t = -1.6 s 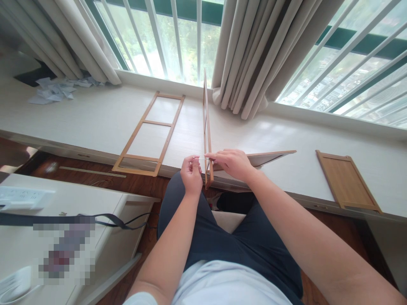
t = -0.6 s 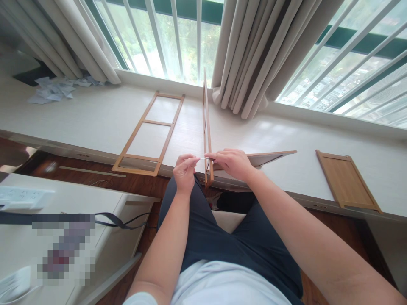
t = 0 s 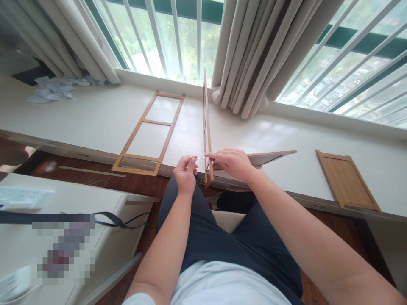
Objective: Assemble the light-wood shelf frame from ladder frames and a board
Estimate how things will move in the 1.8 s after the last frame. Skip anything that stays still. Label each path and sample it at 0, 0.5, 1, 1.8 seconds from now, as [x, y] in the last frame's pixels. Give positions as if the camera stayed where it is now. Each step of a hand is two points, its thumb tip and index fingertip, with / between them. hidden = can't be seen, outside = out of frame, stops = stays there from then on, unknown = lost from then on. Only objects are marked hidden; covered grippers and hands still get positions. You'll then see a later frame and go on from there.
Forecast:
small metal hex key: [199, 158] [201, 159] [198, 160] [192, 165]

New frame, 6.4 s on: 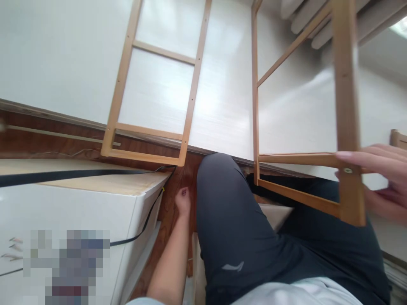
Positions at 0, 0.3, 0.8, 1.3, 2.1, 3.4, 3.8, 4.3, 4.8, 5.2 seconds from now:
small metal hex key: hidden [183, 215] [366, 254] [348, 209] [351, 200] [364, 200] [372, 186] [357, 181] [349, 177] [358, 179]
light-wood ladder frame: hidden [375, 67] outside outside outside outside outside outside outside outside
left hand: [188, 190]/[189, 189] [181, 220]/[179, 212] [393, 245]/[374, 230] [365, 195]/[368, 190] [364, 184]/[363, 179] [388, 182]/[377, 181] [393, 182]/[370, 180] [371, 182]/[346, 181] [357, 178]/[347, 179] [372, 184]/[344, 176]

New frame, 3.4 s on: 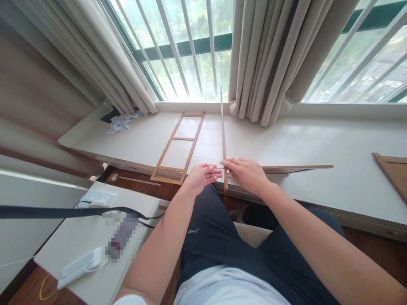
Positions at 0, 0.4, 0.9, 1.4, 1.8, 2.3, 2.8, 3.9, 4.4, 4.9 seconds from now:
left hand: [216, 166]/[215, 167] [216, 166]/[215, 167] [214, 167]/[214, 170] [213, 168]/[214, 169] [213, 168]/[214, 169] [214, 168]/[214, 174] [216, 170]/[211, 176] [216, 168]/[213, 175] stops

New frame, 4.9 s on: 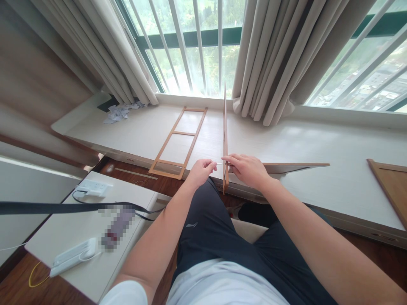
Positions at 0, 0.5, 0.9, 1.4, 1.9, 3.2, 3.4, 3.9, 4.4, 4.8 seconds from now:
left hand: [217, 164]/[216, 171] [216, 163]/[216, 169] [215, 163]/[215, 169] [214, 163]/[211, 174] [217, 163]/[206, 168] [216, 163]/[213, 176] stops

